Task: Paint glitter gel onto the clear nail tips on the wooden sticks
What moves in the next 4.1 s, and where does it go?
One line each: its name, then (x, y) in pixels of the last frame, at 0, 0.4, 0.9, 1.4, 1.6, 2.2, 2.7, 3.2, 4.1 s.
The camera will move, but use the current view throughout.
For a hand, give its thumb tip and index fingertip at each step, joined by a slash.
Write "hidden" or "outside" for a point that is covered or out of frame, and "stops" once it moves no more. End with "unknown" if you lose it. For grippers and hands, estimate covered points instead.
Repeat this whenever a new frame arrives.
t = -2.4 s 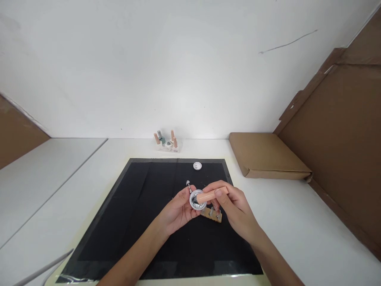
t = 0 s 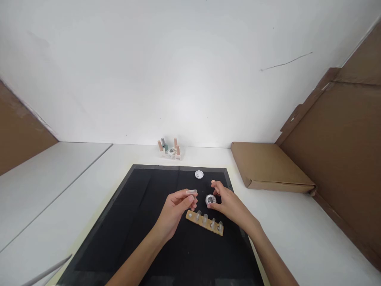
peach-handled nail brush: (214, 184) (226, 190) (221, 196) (223, 197) (222, 199) (227, 203) (229, 198) (230, 196) (224, 205)
clear nail tip on metal stand: (192, 192) (196, 197) (203, 207) (206, 211) (208, 213) (210, 216) (209, 215) (209, 214) (211, 216)
left hand: (197, 196)/(198, 195) (199, 200)/(199, 201) (206, 210)/(204, 209) (209, 214)/(208, 214) (210, 215)/(210, 215) (212, 218)/(211, 220) (213, 219)/(211, 221) (212, 218)/(211, 220) (210, 216)/(214, 220)
right hand: (210, 203)/(210, 187) (229, 190)/(224, 193) (224, 193)/(219, 194) (221, 192)/(221, 196) (220, 193)/(222, 197) (223, 195)/(226, 202) (225, 192)/(226, 197) (227, 191)/(228, 199) (216, 201)/(223, 211)

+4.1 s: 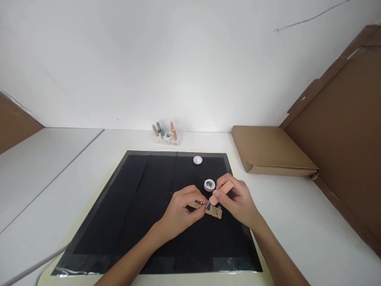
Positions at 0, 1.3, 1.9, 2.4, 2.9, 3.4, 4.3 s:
right hand: (212, 189)/(220, 200) (212, 188)/(219, 196) (215, 186)/(221, 191) (216, 188)/(222, 195) stops

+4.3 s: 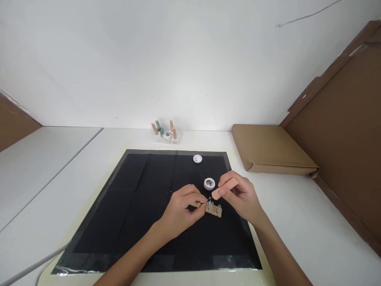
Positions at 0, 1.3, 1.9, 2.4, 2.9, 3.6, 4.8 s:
clear nail tip on metal stand: (208, 203) (208, 202) (208, 201) (205, 198) (200, 191) (198, 186) (198, 188)
left hand: (204, 201)/(208, 206) (204, 200)/(207, 205) (204, 200)/(208, 207) (205, 200)/(207, 202) (205, 195)/(206, 198) (203, 191)/(205, 196) (202, 191)/(203, 196)
right hand: (218, 188)/(221, 196) (219, 190)/(223, 197) (216, 192)/(221, 200) (226, 181)/(224, 184) (224, 188)/(218, 184) (216, 190)/(209, 188) (223, 189)/(219, 190)

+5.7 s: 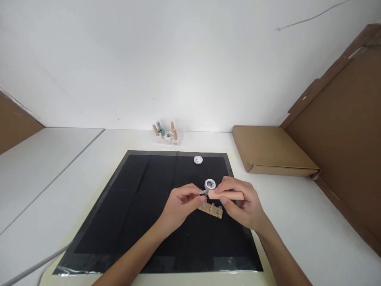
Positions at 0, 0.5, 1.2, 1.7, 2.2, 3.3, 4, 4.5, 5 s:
peach-handled nail brush: (224, 195) (230, 191) (221, 204) (220, 204) (220, 203) (220, 200) (225, 192) (224, 197) (230, 188)
clear nail tip on metal stand: (203, 193) (200, 188) (200, 187) (201, 186) (201, 186) (199, 185) (199, 188) stops
left hand: (208, 196)/(209, 200) (204, 192)/(204, 194) (204, 189)/(203, 191) (205, 190)/(203, 193) (204, 191)/(203, 194) (201, 189)/(201, 194) (202, 193)/(204, 195) (202, 193)/(203, 196) (202, 194)/(203, 198)
right hand: (220, 196)/(216, 197) (225, 191)/(220, 192) (219, 204)/(211, 207) (217, 205)/(208, 207) (217, 203)/(209, 204) (217, 201)/(209, 200) (218, 190)/(214, 191) (220, 197)/(215, 197) (225, 186)/(221, 187)

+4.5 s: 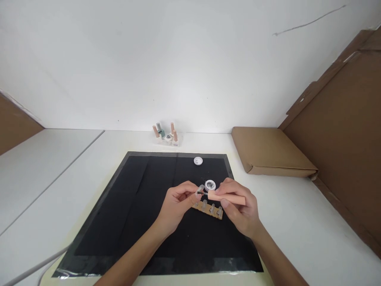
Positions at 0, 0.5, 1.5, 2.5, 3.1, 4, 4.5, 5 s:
peach-handled nail brush: (225, 198) (230, 189) (226, 198) (235, 196) (236, 195) (231, 199) stops
clear nail tip on metal stand: (200, 190) (200, 192) (204, 194) (206, 199) (208, 202) (211, 202) (210, 202) (205, 198)
left hand: (203, 194)/(204, 197) (203, 195)/(204, 199) (205, 196)/(207, 195) (202, 199)/(208, 200) (203, 201)/(209, 201) (206, 202)/(211, 204) (206, 201)/(211, 204) (204, 197)/(208, 197)
right hand: (221, 197)/(216, 198) (226, 187)/(221, 188) (222, 198)/(218, 201) (229, 195)/(226, 199) (229, 193)/(227, 200) (226, 198)/(223, 206) (225, 198)/(222, 206) (226, 200)/(221, 203)

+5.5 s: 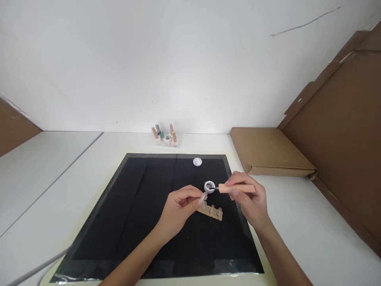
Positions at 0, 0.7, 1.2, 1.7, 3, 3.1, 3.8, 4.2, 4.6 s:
peach-handled nail brush: (235, 188) (228, 195) stops
clear nail tip on metal stand: (203, 198) (201, 191) stops
left hand: (207, 200)/(208, 201) (208, 194)/(208, 200) (206, 194)/(208, 198) (202, 192)/(205, 196) stops
right hand: (231, 186)/(226, 188) (224, 194)/(219, 195) (223, 194)/(220, 192) (227, 193)/(223, 194) (223, 194)/(218, 195) (222, 195)/(218, 197) (223, 194)/(218, 198) (224, 193)/(220, 197) (225, 193)/(220, 194)

